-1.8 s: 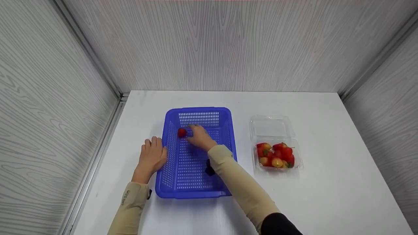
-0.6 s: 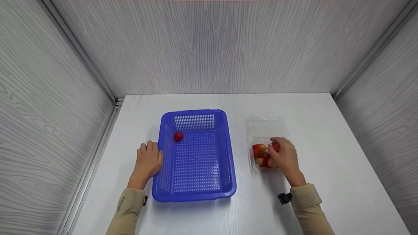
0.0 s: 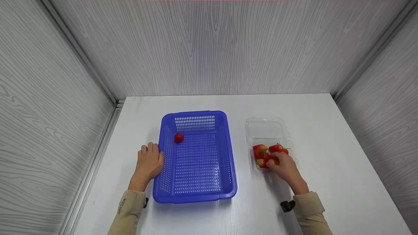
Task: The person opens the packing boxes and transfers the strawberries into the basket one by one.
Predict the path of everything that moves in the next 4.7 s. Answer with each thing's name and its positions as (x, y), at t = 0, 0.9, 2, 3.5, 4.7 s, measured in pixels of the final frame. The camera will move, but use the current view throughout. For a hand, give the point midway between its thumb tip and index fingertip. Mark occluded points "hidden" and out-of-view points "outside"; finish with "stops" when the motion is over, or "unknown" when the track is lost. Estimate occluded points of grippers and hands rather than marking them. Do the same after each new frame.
red and yellow strawberry: (274, 161) (273, 162) (265, 149) (194, 132) (190, 140)
right hand: (266, 156) (267, 158) (260, 145) (191, 128) (189, 136)

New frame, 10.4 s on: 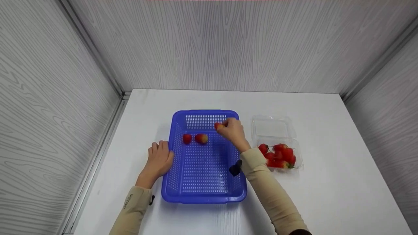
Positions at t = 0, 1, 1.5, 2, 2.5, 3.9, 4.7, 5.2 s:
red and yellow strawberry: (219, 126) (215, 138) stops
right hand: (218, 127) (215, 131) (215, 132) (215, 132) (218, 122) (262, 144) (259, 146) (261, 142)

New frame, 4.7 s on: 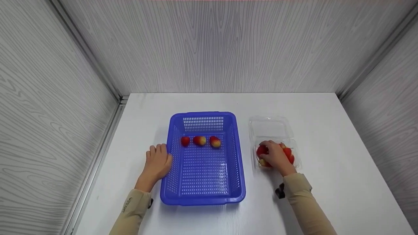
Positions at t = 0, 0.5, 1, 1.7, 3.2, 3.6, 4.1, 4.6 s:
red strawberry: (261, 150) (263, 146) (256, 138) (214, 137) (186, 158) stops
right hand: (257, 147) (259, 143) (252, 134) (210, 134) (183, 155) (182, 151) (188, 148) (227, 131)

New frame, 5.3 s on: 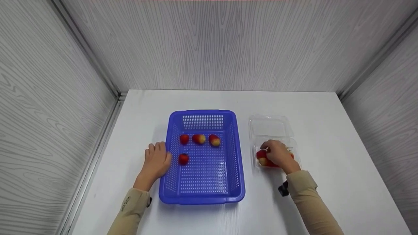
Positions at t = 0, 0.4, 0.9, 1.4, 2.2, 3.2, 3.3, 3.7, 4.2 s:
red strawberry: (261, 154) (260, 152) (260, 151) (261, 146) (239, 136) (203, 140) (202, 142) (199, 153) (198, 157)
right hand: (262, 148) (258, 148) (255, 148) (256, 144) (233, 133) (202, 136) (200, 139) (196, 150) (194, 154)

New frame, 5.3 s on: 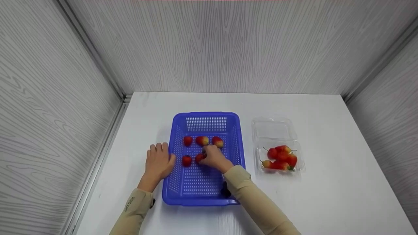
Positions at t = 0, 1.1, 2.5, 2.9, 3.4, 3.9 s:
red strawberry: (272, 153) hidden (268, 153) (267, 151) (270, 149) (262, 141)
right hand: (199, 155) (232, 126) (264, 149) (261, 149) (262, 145) (255, 136)

